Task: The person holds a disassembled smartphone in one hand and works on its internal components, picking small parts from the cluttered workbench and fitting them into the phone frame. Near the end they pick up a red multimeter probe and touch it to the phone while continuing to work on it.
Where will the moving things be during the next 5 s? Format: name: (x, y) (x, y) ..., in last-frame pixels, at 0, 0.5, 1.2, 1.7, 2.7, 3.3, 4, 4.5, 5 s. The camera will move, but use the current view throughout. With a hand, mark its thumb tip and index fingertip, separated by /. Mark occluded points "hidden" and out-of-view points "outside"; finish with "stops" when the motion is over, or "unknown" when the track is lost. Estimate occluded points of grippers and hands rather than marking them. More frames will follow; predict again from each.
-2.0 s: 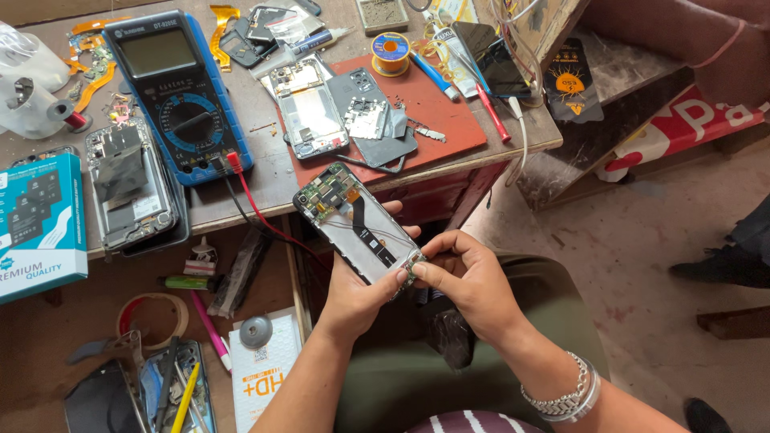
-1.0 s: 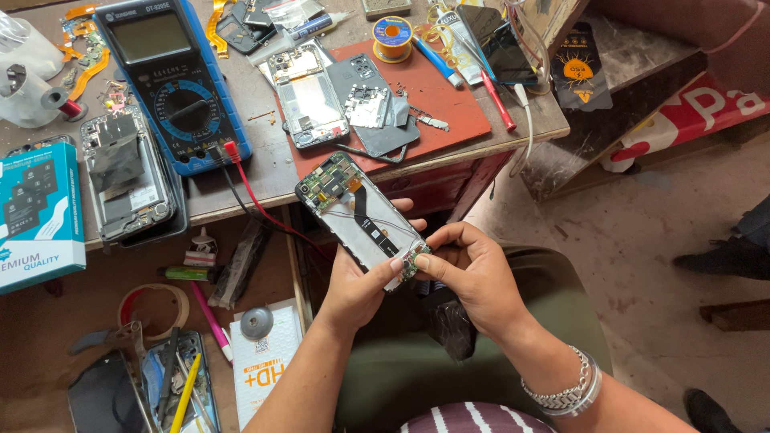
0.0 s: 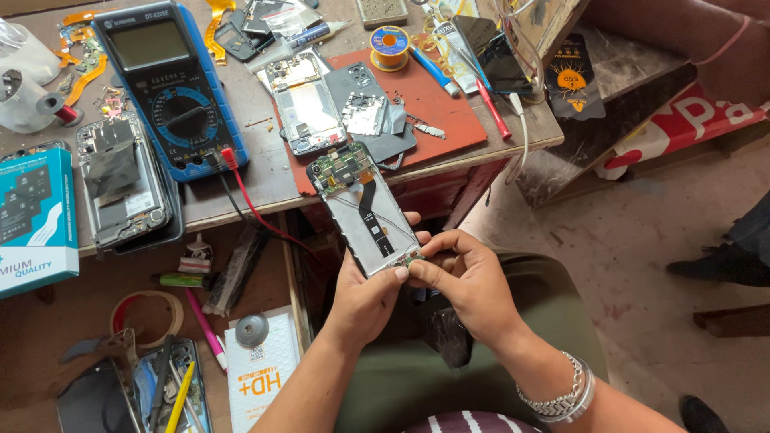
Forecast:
disassembled smartphone frame with black flex cable: (365, 212) (365, 211) (369, 215) (370, 205) (363, 182) (347, 173) (361, 180) stops
left hand: (403, 273)/(399, 215) (404, 273)/(391, 215) (406, 273)/(386, 210) (412, 258)/(380, 196) (410, 247)/(387, 176) (403, 240)/(372, 169) (420, 237)/(374, 181) (415, 242)/(381, 180) (414, 242)/(374, 176)
right hand: (419, 266)/(425, 255) (423, 274)/(416, 248) (430, 273)/(428, 251) (441, 259)/(440, 240) (437, 245)/(449, 207) (425, 174)/(412, 156) (384, 182)/(387, 161) (410, 166)/(423, 123) (432, 184)/(432, 134)

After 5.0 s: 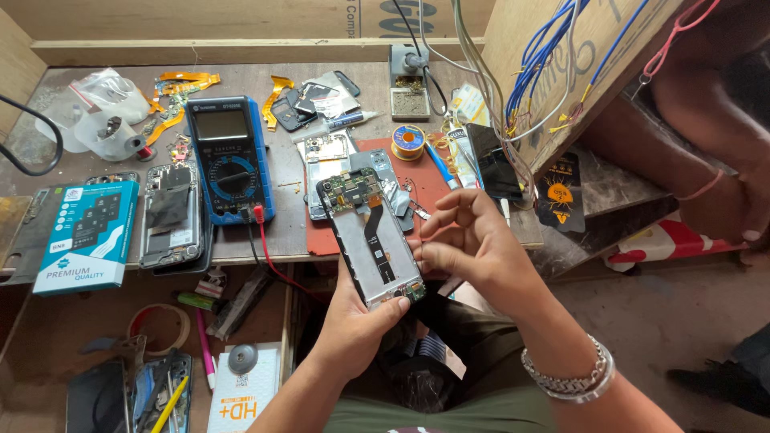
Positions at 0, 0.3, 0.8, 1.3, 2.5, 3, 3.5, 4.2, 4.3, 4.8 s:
left hand: (406, 301)/(383, 235) (405, 300)/(384, 235) (406, 301)/(381, 235) (406, 307)/(388, 238) (405, 305)/(389, 241) (406, 294)/(391, 244) (403, 290)/(387, 243) (404, 294)/(387, 250) stops
right hand: (431, 253)/(439, 210) (421, 282)/(430, 225) (416, 281)/(423, 228) (422, 292)/(417, 228) (420, 296)/(416, 229) (421, 295)/(420, 229) (428, 280)/(423, 256) (424, 298)/(426, 259) (424, 300)/(426, 263) (424, 302)/(425, 267)

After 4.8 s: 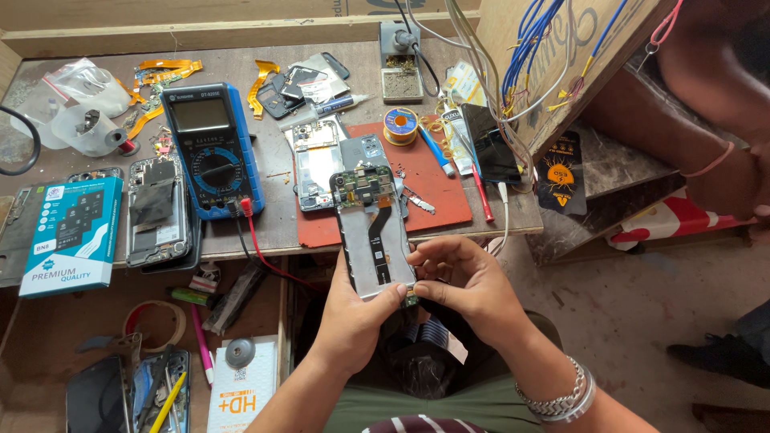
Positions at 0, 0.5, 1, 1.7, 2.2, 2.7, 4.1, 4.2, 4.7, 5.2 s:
disassembled smartphone frame with black flex cable: (373, 238) (381, 239) (386, 244) (403, 254) (405, 259) (402, 259) (368, 232) stops
left hand: (401, 288)/(384, 244) (409, 291)/(390, 245) (412, 293)/(397, 244) (422, 308)/(412, 249) (422, 314)/(412, 251) (419, 314)/(410, 255) (385, 282)/(380, 228) (386, 279)/(385, 229) (383, 284)/(385, 232) (388, 280)/(383, 232)
right hand: (421, 291)/(421, 256) (423, 286)/(421, 247) (422, 274)/(426, 251) (431, 253)/(435, 223) (439, 240)/(441, 222) (444, 230)/(434, 216) (410, 299)/(412, 282) stops

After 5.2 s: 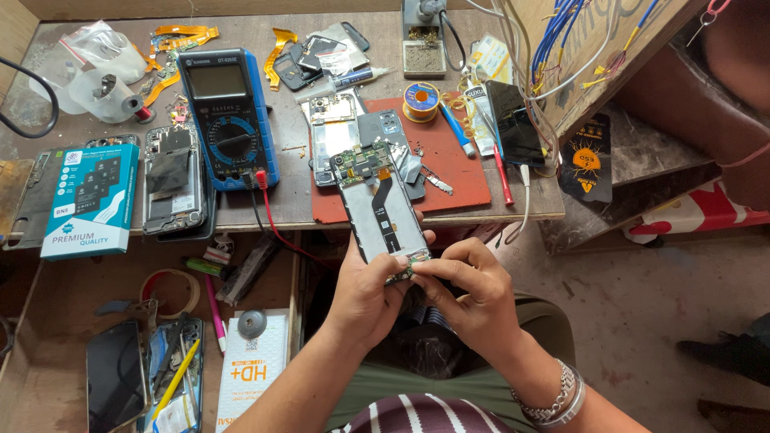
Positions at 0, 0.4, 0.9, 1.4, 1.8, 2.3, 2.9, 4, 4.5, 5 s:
disassembled smartphone frame with black flex cable: (379, 213) (378, 212) (378, 211) (338, 225) (320, 237) (324, 225) (335, 220) (330, 219) (328, 224) (332, 225)
left hand: (400, 259)/(397, 211) (394, 256)/(396, 207) (382, 238)/(398, 205) (331, 239)/(356, 211) (315, 252)/(335, 225) (319, 244)/(337, 215) (333, 237)/(354, 212) (329, 233)/(350, 210) (327, 238)/(341, 208) (333, 238)/(352, 211)
right hand: (418, 279)/(419, 262) (422, 275)/(421, 259) (420, 277)/(426, 257) (464, 230)/(459, 227) (498, 234)/(465, 262) (568, 328)/(453, 364) (334, 86)/(339, 49) (333, 68)/(344, 42) (318, 81)/(322, 55) (325, 65)/(326, 57)

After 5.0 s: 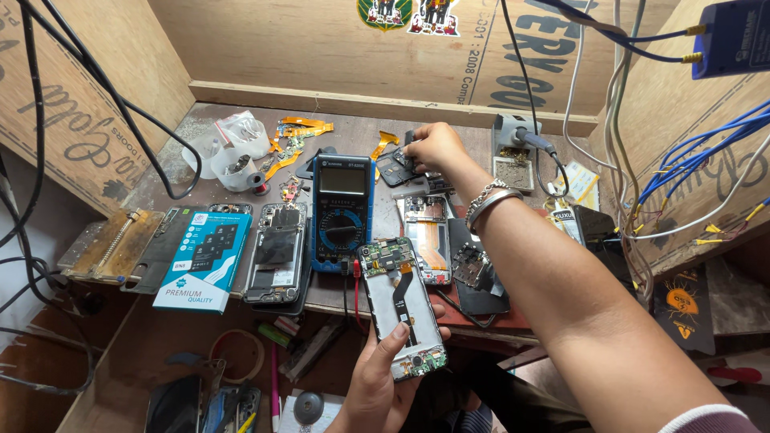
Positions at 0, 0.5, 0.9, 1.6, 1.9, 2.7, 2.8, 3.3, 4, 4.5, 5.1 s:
disassembled smartphone frame with black flex cable: (402, 308) (403, 308) (402, 308) (404, 305) (404, 305) (416, 300) (424, 302) (450, 311) (456, 313) stops
small black plastic speaker cover: (409, 142) (408, 146) (403, 150) (412, 146) (413, 146) (526, 331) (537, 336) (544, 376) (497, 370) (485, 370) (486, 371)
left hand: (404, 322)/(420, 295) (406, 322)/(422, 296) (405, 321)/(422, 294) (406, 317)/(427, 297) (403, 316)/(424, 296) (396, 309)/(431, 287) (401, 312)/(441, 289) (447, 330)/(461, 289) (452, 339)/(463, 291) (450, 337)/(468, 294) (466, 398)/(465, 297)
right hand: (405, 151)/(407, 144) (410, 162)/(409, 145) (402, 172)/(403, 155) (410, 158)/(412, 149) (411, 148)/(413, 148) (528, 343)/(535, 331) (540, 354)/(545, 340) (569, 382)/(564, 349) (523, 376)/(523, 341) (508, 375)/(505, 340) (502, 377)/(503, 344)

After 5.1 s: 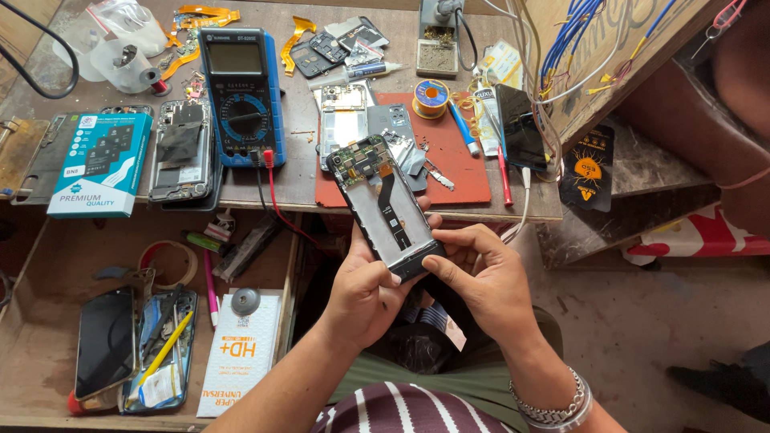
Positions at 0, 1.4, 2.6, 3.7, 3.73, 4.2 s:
small black plastic speaker cover: (416, 261) (457, 298) (445, 290) (455, 290) (458, 288) (457, 274)
left hand: (391, 281)/(391, 192) (397, 278)/(387, 192) (403, 253)/(387, 197) (412, 264)/(384, 199) stops
right hand: (431, 263)/(433, 235) (471, 288)/(461, 262) (443, 301)/(420, 263) (449, 299)/(430, 257) (450, 297)/(433, 254) (454, 281)/(423, 241)

